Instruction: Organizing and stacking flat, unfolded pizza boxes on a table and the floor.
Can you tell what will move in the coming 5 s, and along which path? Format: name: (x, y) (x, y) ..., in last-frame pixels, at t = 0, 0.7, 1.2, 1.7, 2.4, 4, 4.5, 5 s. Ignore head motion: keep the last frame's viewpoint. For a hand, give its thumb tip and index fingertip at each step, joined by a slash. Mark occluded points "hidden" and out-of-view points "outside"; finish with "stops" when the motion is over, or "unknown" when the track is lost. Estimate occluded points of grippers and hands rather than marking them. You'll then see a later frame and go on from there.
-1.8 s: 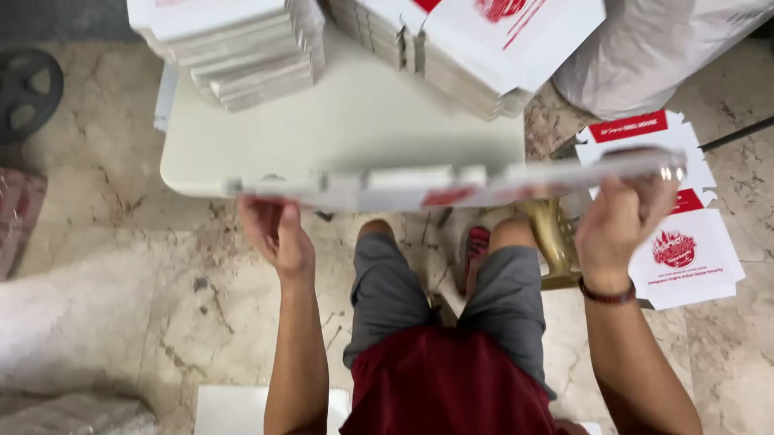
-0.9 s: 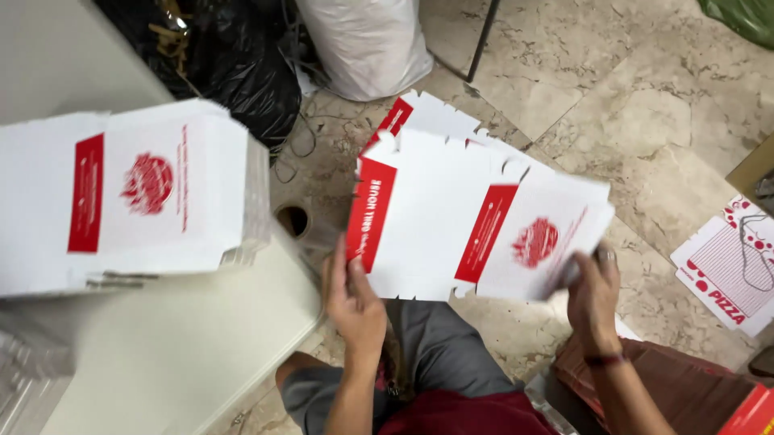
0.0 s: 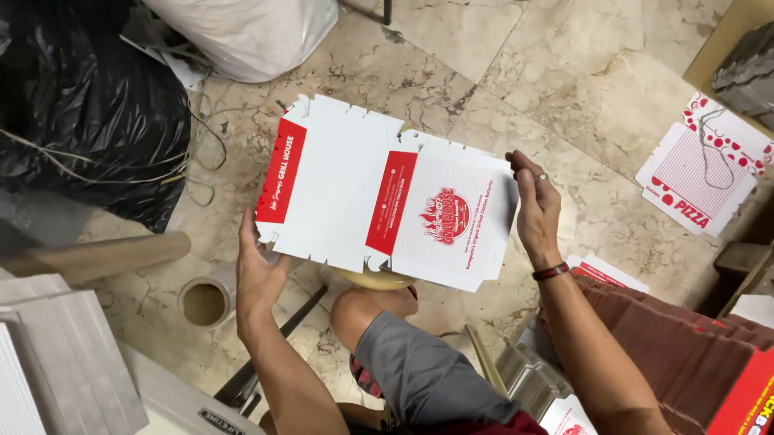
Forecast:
bundle of flat white and red pizza boxes: (391, 201) (390, 194) (392, 189) (379, 227) stops
thick bundle of flat white and red pizza boxes: (12, 387) (12, 387) (12, 387) (12, 387) outside outside outside outside
left hand: (294, 258)/(246, 212) (265, 239)/(252, 201) (279, 224)/(259, 194) (350, 434)/(356, 416) outside outside outside outside
right hand: (525, 170)/(516, 152) (514, 165)/(499, 154) (528, 165)/(499, 151) (483, 124)/(468, 122) outside outside outside outside

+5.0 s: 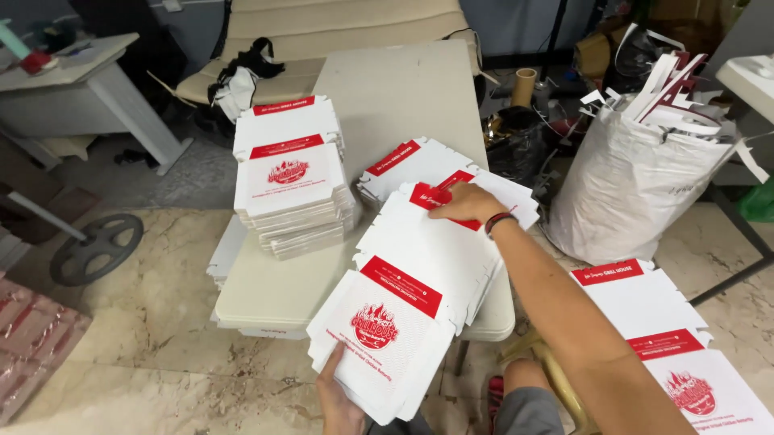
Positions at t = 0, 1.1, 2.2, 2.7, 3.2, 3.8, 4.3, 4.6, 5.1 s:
thick bundle of flat white and red pizza boxes: (402, 286) (399, 302) (404, 335) (406, 324) (406, 291) (400, 271) stops
stack of flat white and red pizza boxes: (429, 167) (429, 167) (446, 188) (453, 202) (458, 214) stops
left hand: (344, 346)/(345, 329) (306, 318)/(297, 298) (295, 295)/(302, 286) (289, 268)/(306, 274) (312, 298)/(274, 247) (319, 301)/(297, 270) (319, 297)/(303, 273) (323, 302)/(293, 276) (328, 307)/(316, 294)
right hand: (427, 216)/(449, 207) (509, 225)/(520, 241) (502, 190)/(509, 194) (512, 198)/(531, 207) (502, 282)/(521, 239) (507, 265)/(526, 252) (513, 236)/(521, 205) (518, 233)/(520, 207) (502, 244)/(523, 211)

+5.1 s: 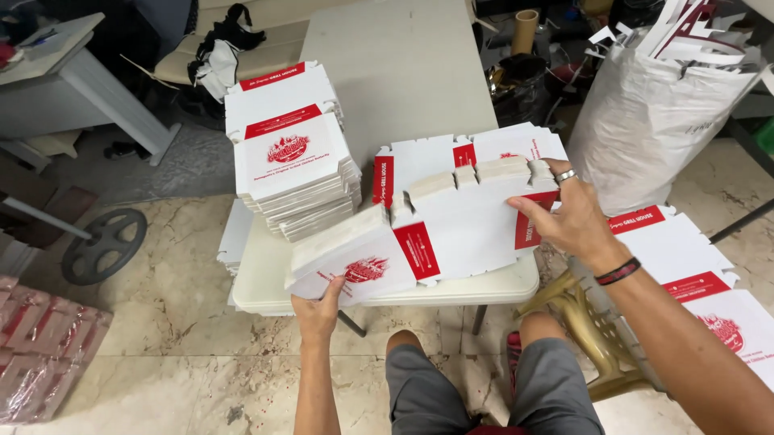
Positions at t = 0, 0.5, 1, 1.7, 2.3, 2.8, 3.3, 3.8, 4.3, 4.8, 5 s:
thick bundle of flat white and red pizza boxes: (417, 238) (538, 424) (492, 425) outside outside (506, 416) (507, 425) (511, 426) (506, 402) stops
left hand: (344, 283)/(330, 271) (402, 430)/(395, 385) (374, 389)/(393, 387) (425, 352)/(431, 381) (412, 383)/(407, 364) (415, 366)/(420, 391) (412, 377)/(433, 413) (406, 374)/(425, 405) (397, 357)/(403, 383) stops
right hand: (519, 203)/(540, 166) (602, 290)/(612, 204) (522, 334)/(544, 333) (445, 388)/(466, 388) (454, 386)/(473, 380) (569, 415)/(552, 406) (565, 426)/(541, 410) (549, 403)/(533, 399) (553, 393)/(528, 353) (536, 364)/(518, 324) (542, 371)/(522, 351)

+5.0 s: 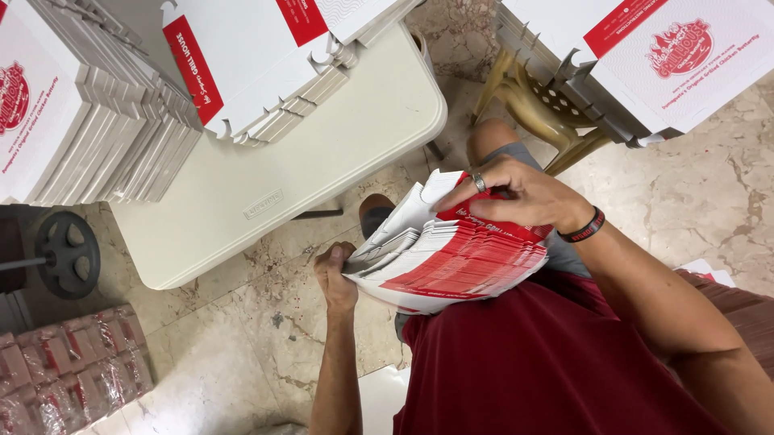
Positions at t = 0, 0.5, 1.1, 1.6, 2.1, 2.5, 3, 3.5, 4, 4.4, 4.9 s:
thick bundle of flat white and red pizza boxes: (445, 248) (439, 253) (442, 252) (439, 252) (428, 249) (432, 252) (434, 248) (440, 254) stops
right hand: (465, 218)/(437, 206) (455, 221)/(427, 194) (457, 233)/(432, 208) (454, 246)/(435, 215) (447, 216)/(426, 217) (454, 226)/(431, 222) (455, 251)/(434, 215) (455, 244)/(438, 222) (460, 261)/(434, 227) (457, 255)/(433, 225) (453, 234)/(426, 235)

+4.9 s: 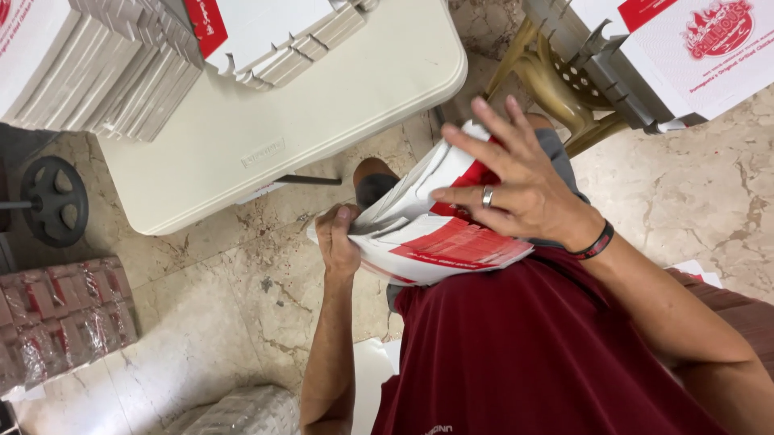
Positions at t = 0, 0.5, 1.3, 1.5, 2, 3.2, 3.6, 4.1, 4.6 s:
thick bundle of flat white and red pizza boxes: (438, 221) (436, 223) (428, 222) (429, 221) (424, 224) (423, 225) (426, 226) (417, 226) (419, 226)
right hand: (459, 197)/(432, 194) (458, 236)/(438, 202) (444, 232)/(425, 200) (442, 219)/(425, 195) (435, 244)/(416, 209) (433, 247)/(411, 206) (433, 230)/(414, 203) (427, 234)/(410, 217) (426, 231)/(409, 212)

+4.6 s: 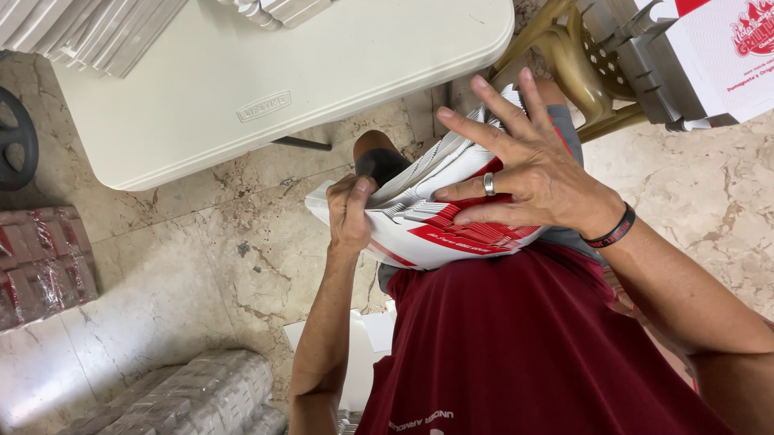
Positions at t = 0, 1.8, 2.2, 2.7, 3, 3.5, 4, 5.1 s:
thick bundle of flat white and red pizza boxes: (435, 208) (429, 163) (303, 7) (303, 3) (303, 6) outside outside outside
right hand: (447, 215)/(433, 193) (590, 142)/(624, 120) outside outside outside outside outside outside

